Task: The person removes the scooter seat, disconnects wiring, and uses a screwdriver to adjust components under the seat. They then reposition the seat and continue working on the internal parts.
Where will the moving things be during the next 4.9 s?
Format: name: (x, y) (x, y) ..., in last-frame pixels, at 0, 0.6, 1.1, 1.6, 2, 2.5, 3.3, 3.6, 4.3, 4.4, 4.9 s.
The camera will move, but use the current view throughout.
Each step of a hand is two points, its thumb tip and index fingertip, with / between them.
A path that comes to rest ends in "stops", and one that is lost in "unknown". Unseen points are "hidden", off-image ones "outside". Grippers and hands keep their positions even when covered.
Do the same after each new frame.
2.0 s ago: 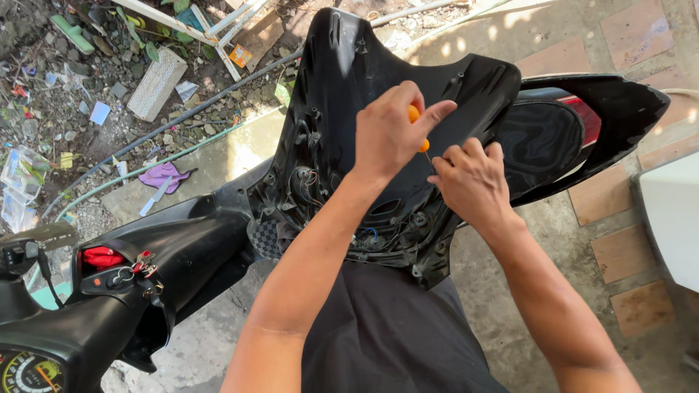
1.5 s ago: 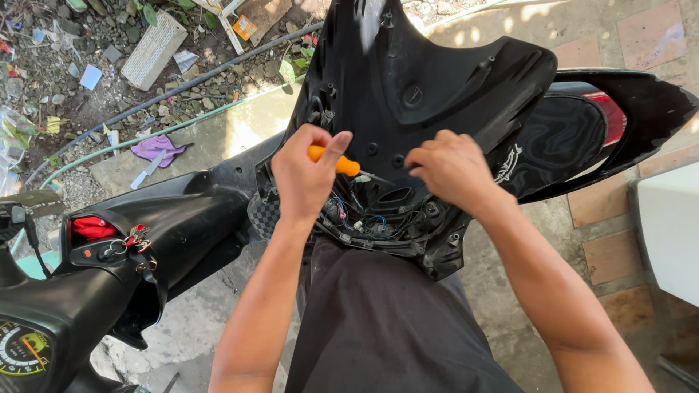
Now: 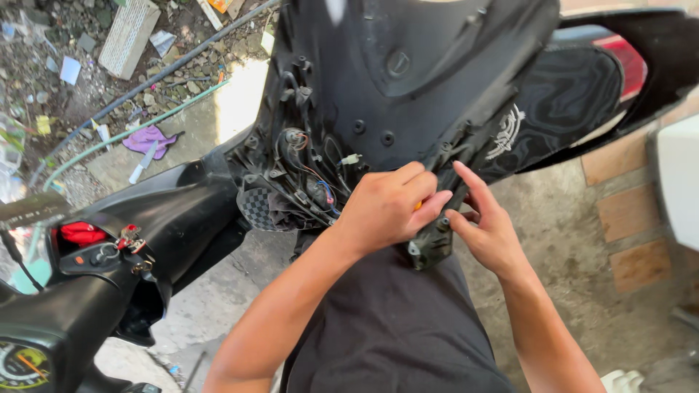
orange-handled screwdriver: (418, 205) (432, 196) (432, 196) (429, 198) (431, 200) hidden hidden hidden hidden hidden hidden
black scooter front fairing with wiring: (379, 115) (387, 110) (385, 111) (386, 112) (383, 115) (381, 113) (389, 110) (391, 113) (400, 111) stops
left hand: (448, 199)/(424, 201) (462, 195)/(436, 194) (461, 194)/(438, 192) (460, 198)/(436, 196) (454, 236)/(435, 244) (478, 207)/(463, 216) (445, 244)/(437, 233) (434, 243)/(425, 242) (448, 234)/(446, 220) (451, 227)/(453, 201) (474, 216)/(446, 208)
right hand: (448, 219)/(457, 167) (446, 212)/(454, 161) (444, 211)/(453, 160) (445, 214)/(453, 162) (444, 215)/(451, 164) (445, 220)/(454, 171) (461, 217)/(454, 197) (450, 227)/(439, 212) (438, 229)/(445, 212) (437, 228)/(449, 211) (444, 230)/(450, 205)

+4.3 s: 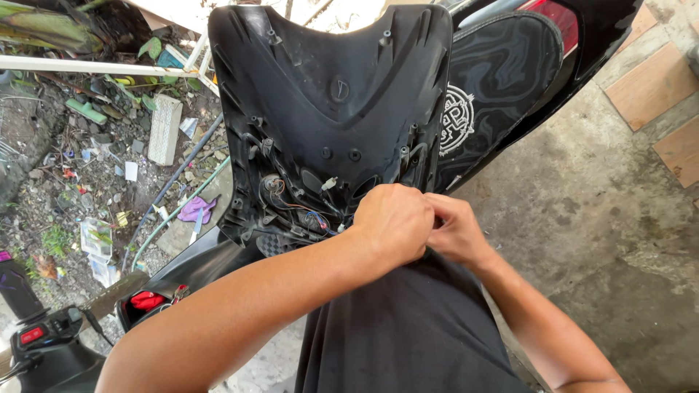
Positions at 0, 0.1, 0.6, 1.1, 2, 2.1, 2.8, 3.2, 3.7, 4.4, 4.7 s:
orange-handled screwdriver: hidden hidden hidden hidden hidden (420, 196) (406, 204) (399, 208) (354, 213) (236, 236) (251, 249)
black scooter front fairing with wiring: (340, 135) (341, 136) (342, 137) (345, 138) (337, 135) (338, 135) (337, 138) (336, 142) (339, 143) (330, 144) (328, 148)
left hand: (414, 235)/(410, 222) (416, 227)/(413, 203) (433, 212)/(407, 210) (431, 212)/(404, 214) (445, 209)/(412, 200) (427, 227)/(422, 203) (436, 218)/(398, 203) (428, 221)/(389, 203) (374, 205)/(345, 221) (251, 223)/(237, 216) (262, 238)/(250, 231)
right hand: (406, 232)/(409, 214) (404, 231)/(412, 212) (412, 231)/(411, 207) (418, 230)/(411, 206) (412, 219)/(414, 206) (415, 220)/(414, 200) (414, 226)/(412, 208) (410, 229)/(406, 206) (406, 234)/(401, 221) (413, 232)/(406, 233) (393, 196)/(385, 193)

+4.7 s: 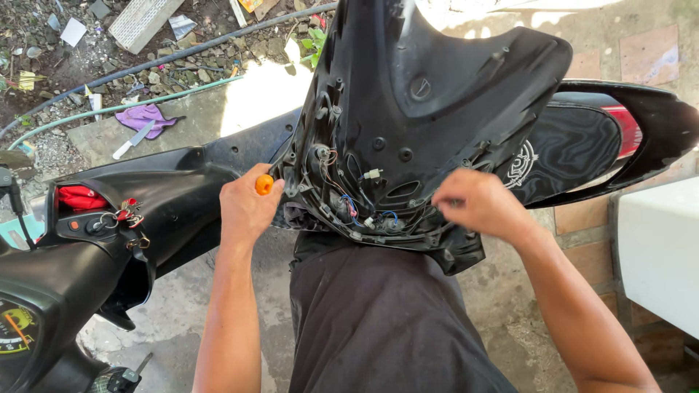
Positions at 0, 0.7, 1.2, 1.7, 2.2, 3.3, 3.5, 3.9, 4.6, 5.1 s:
orange-handled screwdriver: (264, 184) (268, 190) (253, 214) (226, 199) (224, 64) (249, 66) (250, 66) (249, 67) (257, 78) (270, 101)
black scooter front fairing with wiring: (399, 132) (385, 121) (365, 109) (361, 106) (367, 110) (370, 114) (369, 114) (370, 114) (370, 118) (372, 123)
left hand: (283, 180)/(273, 166) (283, 190)/(270, 182) (270, 210)/(252, 202) (246, 197)/(234, 188) (224, 44)/(216, 52) (252, 45)/(247, 58) (252, 45)/(248, 58) (252, 48)/(247, 60) (253, 82)/(252, 71) (261, 96)/(256, 89)
right hand: (439, 209)/(433, 202) (375, 157)/(373, 143) (347, 189)/(343, 178) (333, 176)/(337, 162) (290, 137)/(299, 117) (291, 138)/(297, 123) (291, 138)/(297, 123) (290, 139)/(297, 124) (294, 145)/(301, 129) (296, 152)/(298, 135)

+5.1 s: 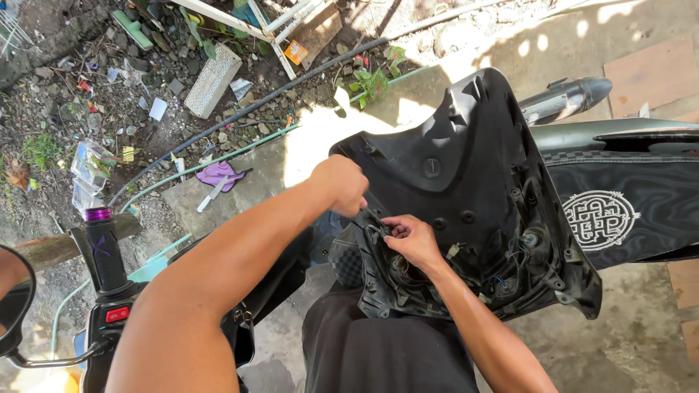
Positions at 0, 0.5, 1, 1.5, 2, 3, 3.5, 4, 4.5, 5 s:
orange-handled screwdriver: (364, 207) (369, 209) (375, 210) (380, 211) (385, 219) (368, 201) (367, 187) (367, 196) (367, 190) (381, 186)
black scooter front fairing with wiring: (455, 204) (463, 213) (449, 191) (454, 207) (460, 215) (451, 206) (453, 207) (452, 209) (458, 208) (463, 207)
left hand: (357, 206)/(349, 197) (362, 202)/(356, 200) (368, 205)/(366, 200) (369, 202)/(364, 194) (373, 207)/(371, 202) (362, 193)/(358, 190) (372, 177)/(357, 175) (368, 187)/(363, 180) (371, 180)/(363, 168) (379, 176)/(379, 168)
right hand: (387, 240)/(384, 221) (393, 234)/(392, 218) (394, 220)/(395, 215) (392, 226)/(393, 220) (392, 227)/(393, 222) (395, 224)/(390, 217) (395, 227)/(390, 217) (394, 226)/(390, 216) (390, 221)/(390, 212) (391, 220)/(394, 212)

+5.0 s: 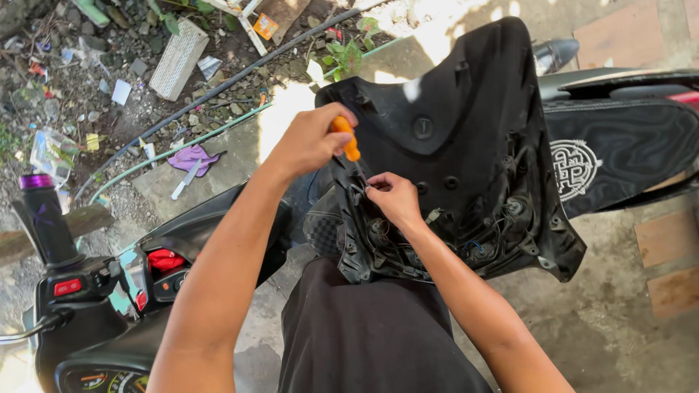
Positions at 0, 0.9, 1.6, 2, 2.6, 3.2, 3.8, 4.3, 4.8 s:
orange-handled screwdriver: (351, 148) (339, 159) (340, 150) (348, 169) (336, 186) (326, 246) (351, 252) stops
left hand: (348, 137)/(349, 131) (342, 118)/(319, 127) (356, 127)/(325, 131) (360, 142)/(332, 121) (330, 172)/(318, 174) (319, 240)/(312, 236) (354, 244)/(349, 242) (349, 243)/(345, 241) (341, 258)/(344, 252)
right hand: (368, 189)/(371, 182) (368, 193)/(369, 184) (369, 190)/(371, 182) (370, 192)/(372, 182) (384, 183)/(385, 177) (433, 199)/(435, 189) (373, 262)/(368, 250) (370, 261)/(369, 252) (382, 247)/(387, 214)

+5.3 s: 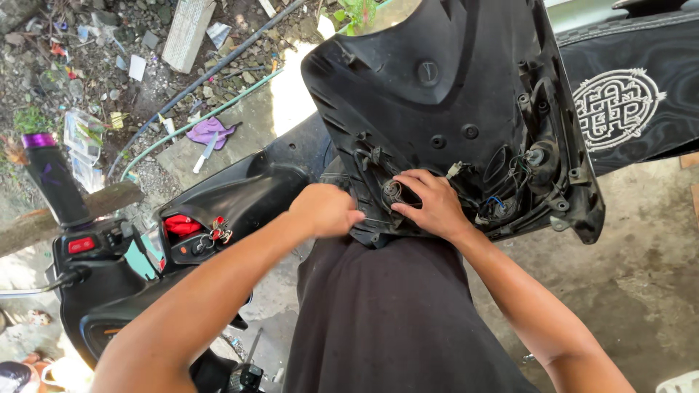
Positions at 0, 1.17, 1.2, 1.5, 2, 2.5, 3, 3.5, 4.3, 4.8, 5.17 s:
orange-handled screwdriver: hidden (361, 217) (362, 218) (363, 220) (366, 214) (367, 212) (364, 210) (361, 202) (359, 205) (357, 204) (351, 198)
left hand: (359, 219)/(344, 218) (360, 226)/(352, 210) (359, 234)/(354, 209) (360, 218)/(343, 229) (366, 222)/(351, 199) (354, 223)/(362, 204) (359, 215)/(355, 201) (351, 208)/(351, 191) (346, 189)/(324, 203) (350, 178)/(329, 193) (358, 200)/(341, 193)
right hand: (395, 207)/(397, 178) (399, 207)/(399, 178) (398, 206)/(399, 178) (399, 206)/(399, 178) (399, 205)/(399, 177) (400, 216)/(396, 187) (404, 228)/(398, 218) (375, 217)/(377, 208) (371, 220)/(375, 208) (377, 216)/(373, 207) (378, 215)/(375, 208)

